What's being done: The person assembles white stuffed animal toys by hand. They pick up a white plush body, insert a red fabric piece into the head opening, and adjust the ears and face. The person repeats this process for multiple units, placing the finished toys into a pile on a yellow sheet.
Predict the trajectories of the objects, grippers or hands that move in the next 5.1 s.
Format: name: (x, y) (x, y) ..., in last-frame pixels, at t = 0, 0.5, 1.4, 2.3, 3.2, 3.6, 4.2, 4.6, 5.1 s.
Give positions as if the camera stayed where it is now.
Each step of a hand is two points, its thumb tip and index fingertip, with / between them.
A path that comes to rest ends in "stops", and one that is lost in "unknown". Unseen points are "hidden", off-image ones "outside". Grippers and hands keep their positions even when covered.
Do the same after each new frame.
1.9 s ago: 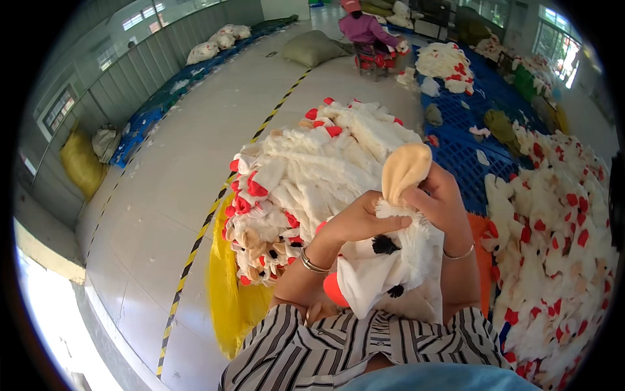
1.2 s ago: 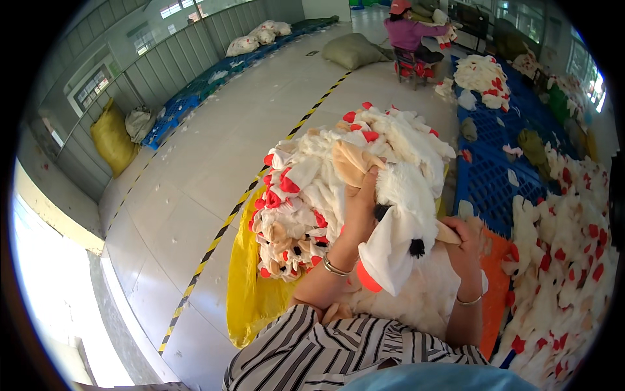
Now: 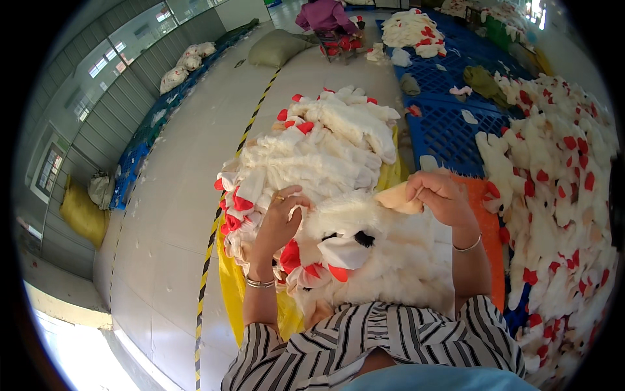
white plush lamb skin with red paws: (361, 235) (363, 223) (369, 212) (364, 214) (366, 223) (361, 223) (365, 221) stops
left hand: (302, 213)/(306, 207) (356, 205)/(350, 199) (332, 169)/(338, 169) (311, 238)/(309, 238) (341, 207)/(338, 206) (351, 212)/(351, 207) (346, 215)/(347, 212) (350, 211)/(350, 208) (362, 222)/(361, 221)
right hand: (417, 192)/(411, 198) (374, 221)/(385, 211) (427, 210)/(410, 219) (370, 236)/(371, 219) (356, 208)/(358, 201) (355, 206)/(352, 204) (358, 210)/(359, 204) (358, 209)/(360, 204) (368, 207)/(366, 199)

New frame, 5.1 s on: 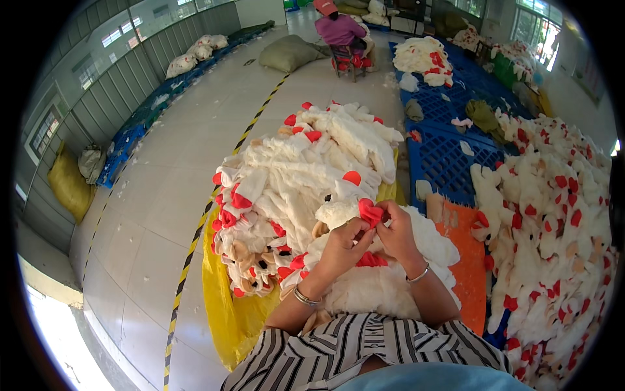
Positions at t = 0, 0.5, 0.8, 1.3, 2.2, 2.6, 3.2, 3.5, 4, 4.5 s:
white plush lamb skin with red paws: (374, 235) (373, 235) (373, 236) (363, 233) (377, 207) (387, 212) (353, 240) (351, 240) (357, 239) (363, 239)
left hand: (369, 232)/(369, 231) (363, 226)/(364, 225) (363, 230)/(364, 224) (335, 216)/(339, 209) (349, 226)/(345, 206) (296, 203)/(298, 194) (343, 205)/(349, 198) (345, 206)/(347, 198) (355, 203)/(359, 195) (359, 200)/(361, 191)
right hand: (376, 218)/(376, 211) (374, 227)/(372, 225) (373, 234)/(365, 230) (383, 219)/(380, 213) (434, 148)/(424, 148) (537, 148)/(529, 144) (364, 215)/(365, 201) (358, 211)/(365, 206) (365, 205)/(369, 201) (370, 206)/(368, 198)

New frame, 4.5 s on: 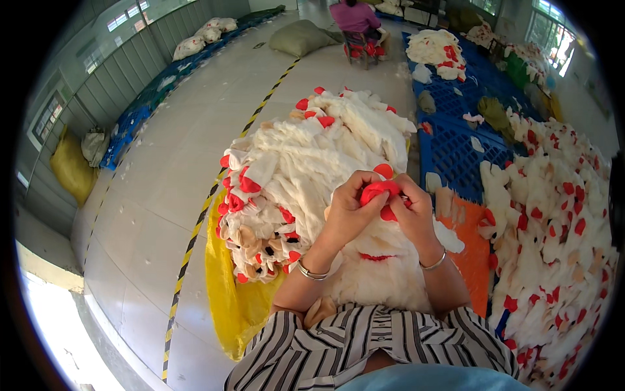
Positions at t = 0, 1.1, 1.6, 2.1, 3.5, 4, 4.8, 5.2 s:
white plush lamb skin with red paws: (381, 233) (393, 214) (395, 180) hidden hidden hidden hidden hidden
white plush lamb skin with red paws: (376, 283) (376, 283) (376, 283) (376, 283) (412, 217) (383, 138) (414, 223) (430, 251)
left hand: (380, 192)/(382, 183) (341, 159)/(346, 158) (343, 116)/(357, 103) (345, 136)/(357, 130) (422, 184)/(423, 181) (364, 102)/(362, 90) (410, 200)/(420, 187) (410, 238)/(428, 218)
right hand: (389, 199)/(388, 190) (428, 176)/(428, 182) (417, 192)/(426, 187) (509, 177)/(506, 165) (395, 274)/(389, 251) (393, 299)/(397, 278) (440, 182)/(429, 174) (442, 176)/(428, 165)

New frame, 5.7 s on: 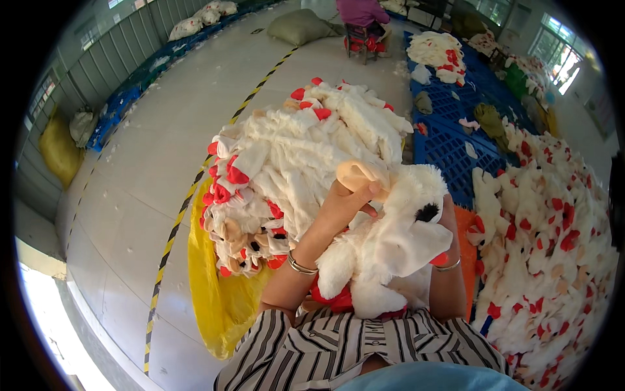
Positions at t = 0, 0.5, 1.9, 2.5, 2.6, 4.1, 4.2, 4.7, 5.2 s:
white plush lamb skin with red paws: (391, 239) (378, 235) (367, 256) (368, 253) (368, 253) (361, 244) (360, 239) (363, 235) (387, 234)
left hand: (378, 184)/(379, 174) (291, 155)/(301, 147) (383, 227)/(382, 204) (380, 195)/(371, 211) (374, 188)/(370, 205) (359, 215)/(362, 206) (359, 218)/(362, 212) (359, 209)/(361, 203) (390, 222)/(391, 192)
right hand: (410, 213)/(420, 181) (473, 168)/(468, 169) (431, 197)/(428, 206) (388, 226)/(391, 212) (391, 224)/(392, 210) (365, 239)/(362, 206) (354, 255)/(351, 224) (363, 239)/(360, 217) (392, 204)/(400, 184)

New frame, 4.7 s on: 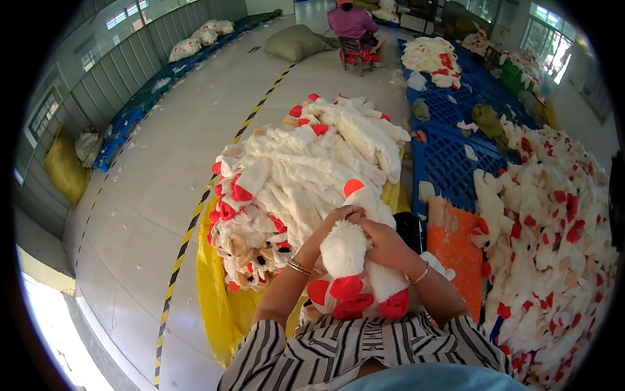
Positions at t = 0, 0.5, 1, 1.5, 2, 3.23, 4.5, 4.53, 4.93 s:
white plush lamb skin with red paws: (363, 244) (383, 241) (388, 242) (387, 250) (375, 232) (357, 233) (397, 224) (400, 225) (399, 249)
left hand: (358, 219)/(361, 213) (385, 230)/(384, 200) (382, 210)/(378, 198) (384, 204)/(377, 205) (370, 157)/(366, 156) (282, 181)/(294, 166) (333, 185)/(339, 187) (348, 192)/(351, 193) (396, 219)/(397, 211)
right hand: (362, 247)/(358, 226) (386, 213)/(392, 192) (405, 214)/(412, 194) (415, 202)/(409, 192) (400, 176)/(397, 171) (391, 278)/(396, 237) (461, 204)/(462, 194) (462, 204)/(463, 194) (423, 205)/(419, 193)

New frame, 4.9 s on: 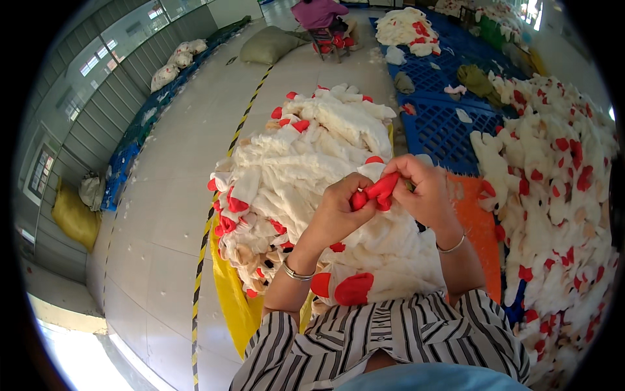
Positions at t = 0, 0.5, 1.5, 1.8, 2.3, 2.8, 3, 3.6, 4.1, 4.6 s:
white plush lamb skin with red paws: (381, 233) (377, 236) (387, 167) (373, 176) (366, 203) (357, 230) (363, 229) hidden hidden hidden
white plush lamb skin with red paws: (389, 282) (389, 282) (389, 282) (389, 282) (389, 282) (389, 282) (389, 282) (389, 282) (363, 263) (370, 289)
white plush lamb skin with red paws: (364, 253) (364, 253) (364, 253) (364, 253) (364, 253) (364, 253) (364, 253) (364, 253) (350, 200) (363, 214)
left hand: (374, 203)/(373, 194) (369, 207)/(363, 202) (205, 126)/(217, 146) (288, 131)/(296, 126) (345, 214)/(348, 209) (306, 229)/(318, 233) (375, 294)/(363, 288) (314, 213)/(322, 219) (299, 217)/(304, 216) (346, 286)/(339, 283)
right hand: (398, 182)/(390, 172) (397, 187)/(392, 182) (539, 90)/(528, 81) (421, 126)/(417, 119) (394, 217)/(392, 213) (411, 220)/(414, 229) (378, 216)/(383, 233) (426, 210)/(419, 192) (362, 229)/(365, 201) (387, 194)/(389, 197)

